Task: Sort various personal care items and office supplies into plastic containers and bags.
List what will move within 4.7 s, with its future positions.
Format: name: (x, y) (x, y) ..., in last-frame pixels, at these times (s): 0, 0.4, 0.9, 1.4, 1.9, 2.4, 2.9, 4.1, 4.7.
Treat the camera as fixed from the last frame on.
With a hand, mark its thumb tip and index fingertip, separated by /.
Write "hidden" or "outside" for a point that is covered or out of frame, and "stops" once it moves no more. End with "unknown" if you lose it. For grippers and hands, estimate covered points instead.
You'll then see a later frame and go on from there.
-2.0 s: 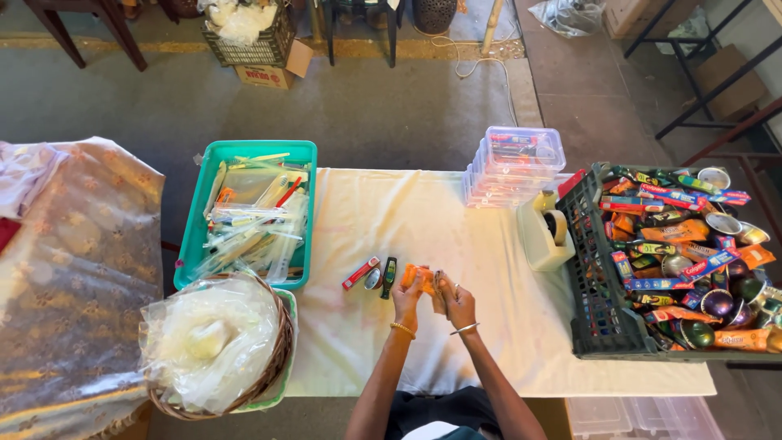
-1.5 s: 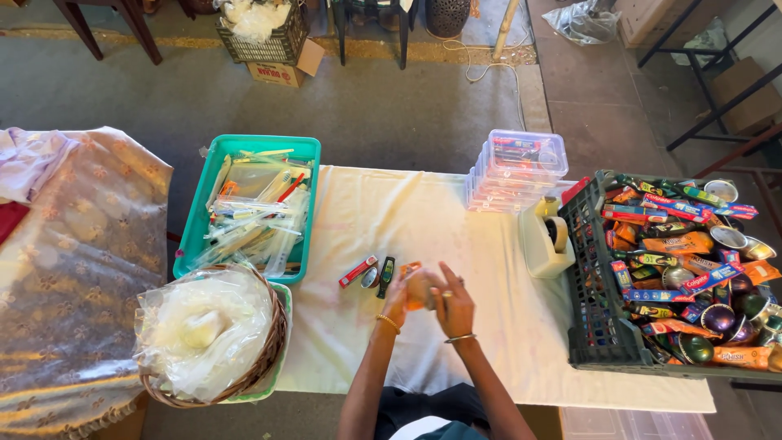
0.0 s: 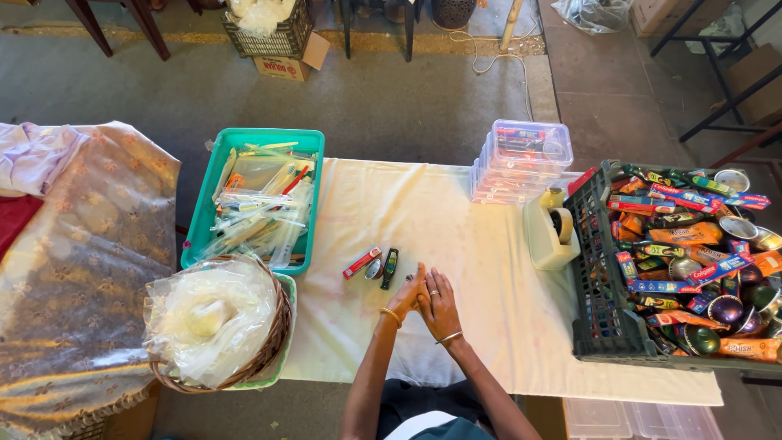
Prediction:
small orange packet: (422, 276) (427, 307) (429, 319) (446, 280) (438, 302) (431, 323) (423, 284) (402, 265) (402, 265)
brown wiping cloth: (426, 293) (438, 284) (435, 286) (451, 299) (441, 268) (432, 293) (508, 285) (508, 268) (508, 268)
left hand: (425, 265)/(425, 289) (427, 268)/(443, 279) (448, 303)/(447, 301) (451, 283)/(437, 259) (439, 277)/(453, 268) (449, 290)/(445, 294) (426, 291)/(429, 300) (223, 241)/(226, 246) (317, 215)/(321, 211)
right hand: (420, 295)/(430, 272) (440, 282)/(444, 271) (449, 281)/(443, 289) (454, 285)/(437, 278) (455, 278)/(453, 266) (434, 283)/(435, 286) (527, 281)/(535, 294) (488, 305)/(486, 305) (439, 262)/(427, 265)

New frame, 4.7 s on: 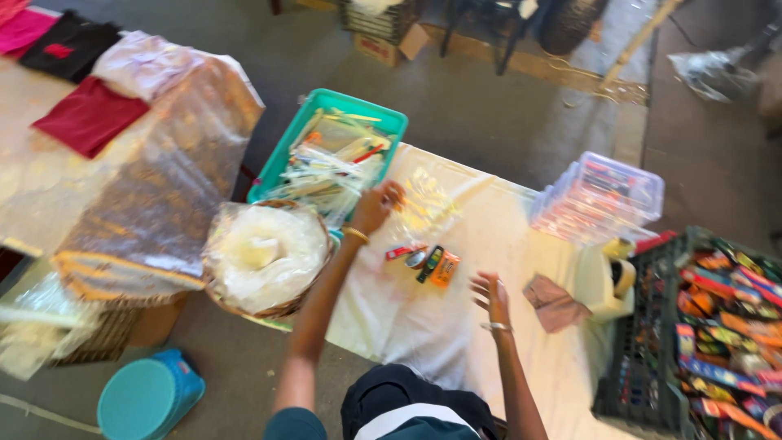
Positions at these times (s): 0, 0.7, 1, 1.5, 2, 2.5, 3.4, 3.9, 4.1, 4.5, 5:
clear plastic bag: (423, 204) (490, 274) (490, 265) (480, 268) (479, 280) (470, 304) (465, 305) (486, 301) (486, 286) (479, 286) (483, 278)
left hand: (395, 196)/(400, 193) (462, 279)/(458, 282) (458, 276)/(452, 277) (454, 277)/(448, 273) (464, 286)/(459, 284) (482, 287)/(476, 259) (462, 284)/(459, 279) (468, 296)/(461, 283) (462, 290)/(461, 287) (455, 280)/(452, 275) (457, 287)/(453, 285)
right hand: (495, 278)/(480, 276) (513, 291)/(505, 289) (508, 292)/(497, 297) (497, 294)/(494, 307) (499, 295)/(496, 294) (486, 296)/(488, 297) (489, 297)/(499, 297) (522, 295)/(520, 297) (529, 298)/(525, 299) (512, 295)/(517, 297) (521, 295)/(527, 297)

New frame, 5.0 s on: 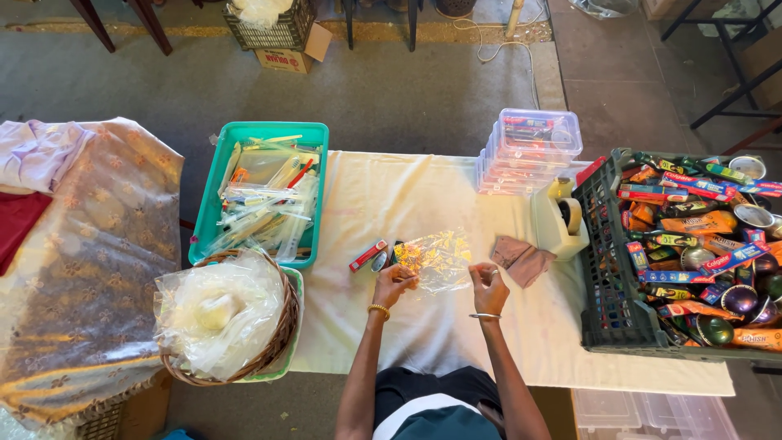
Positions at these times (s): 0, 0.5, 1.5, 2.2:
left hand: (416, 277)/(412, 277) (408, 265)/(411, 265) (398, 261)/(398, 256) (418, 261)/(414, 243)
right hand: (474, 266)/(481, 265) (466, 270)/(474, 270) (469, 276)/(451, 260) (452, 281)/(432, 265)

